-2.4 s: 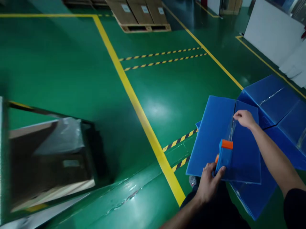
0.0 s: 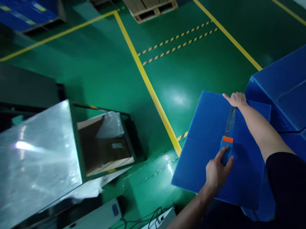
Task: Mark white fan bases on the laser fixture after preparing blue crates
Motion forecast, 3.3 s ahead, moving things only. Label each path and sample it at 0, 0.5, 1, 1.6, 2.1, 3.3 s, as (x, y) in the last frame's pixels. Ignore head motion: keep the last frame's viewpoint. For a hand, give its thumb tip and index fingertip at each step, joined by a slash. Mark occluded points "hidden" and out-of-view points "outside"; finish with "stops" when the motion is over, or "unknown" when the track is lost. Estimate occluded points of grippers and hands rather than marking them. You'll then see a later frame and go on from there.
blue and orange tape dispenser: (226, 149) (212, 192) (209, 213) outside outside outside
blue corrugated plastic crate: (222, 148) (222, 150) (218, 162) (220, 161) (222, 162) (204, 203)
left hand: (231, 157)/(227, 148) (215, 205)/(213, 189) (216, 226)/(213, 205) outside outside outside
right hand: (222, 94)/(233, 102) (221, 106)/(230, 97) (213, 160)/(220, 146) (213, 162)/(220, 147) (212, 163)/(220, 148) (197, 228)/(202, 208)

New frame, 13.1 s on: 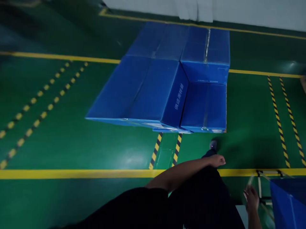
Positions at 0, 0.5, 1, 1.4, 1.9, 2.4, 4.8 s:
small pale utility knife: hidden (197, 116) (204, 138) (210, 136) (200, 137) (191, 132) (209, 138)
left hand: (226, 163)/(224, 163) (196, 111)/(200, 116) (203, 135)/(206, 136) (211, 136)/(212, 135) (199, 138)/(200, 136) (191, 133)/(193, 131) (207, 134)/(212, 137)

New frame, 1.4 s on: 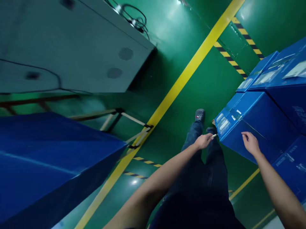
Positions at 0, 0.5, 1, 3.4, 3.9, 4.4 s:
blue corrugated plastic crate: (253, 124) (253, 124) (253, 124) (246, 139) (246, 142) (271, 166)
small pale utility knife: (213, 136) (221, 120) (235, 117) (212, 134) (221, 138) (264, 188)
left hand: (213, 138)/(213, 138) (221, 121)/(222, 122) (236, 117)/(234, 119) (219, 134)/(210, 137) (226, 140)/(219, 142) (268, 187)/(261, 191)
right hand: (244, 135)/(242, 133) (245, 110)/(242, 110) (245, 111)/(243, 112) (263, 157)/(262, 160) (260, 163)/(259, 166) (268, 187)/(261, 182)

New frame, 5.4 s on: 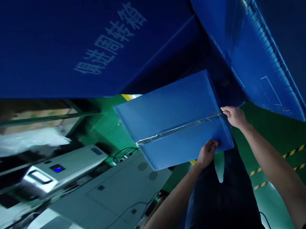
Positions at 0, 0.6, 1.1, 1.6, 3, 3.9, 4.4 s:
blue corrugated plastic crate: (177, 124) (172, 128) (163, 133) (161, 134) (150, 134) (118, 152) (104, 164)
small pale utility knife: (224, 113) (231, 133) (200, 135) (205, 123) (161, 132) hidden hidden
left hand: (216, 144)/(217, 145) (213, 147)/(214, 147) (202, 140)/(202, 137) (201, 126)/(203, 123) (154, 137)/(161, 137) (54, 184)/(61, 183) unknown
right hand: (226, 112)/(220, 109) (232, 134)/(229, 130) (213, 131)/(220, 123) (213, 119)/(216, 120) (199, 121)/(208, 125) (163, 161)/(183, 155) (167, 183)/(188, 173)

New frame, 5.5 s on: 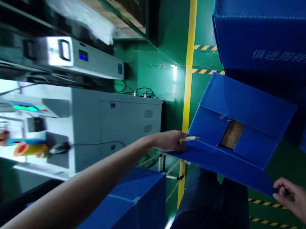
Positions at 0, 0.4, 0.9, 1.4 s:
blue corrugated plastic crate: (237, 134) (228, 140) (232, 129) (228, 121)
small pale utility knife: (190, 139) (204, 155) (194, 143) (182, 129)
left hand: (182, 148)/(181, 146) (193, 157)/(197, 157) unknown
right hand: (274, 191)/(275, 193) (235, 138)/(234, 136) (239, 135)/(243, 138) (275, 156)/(279, 157)

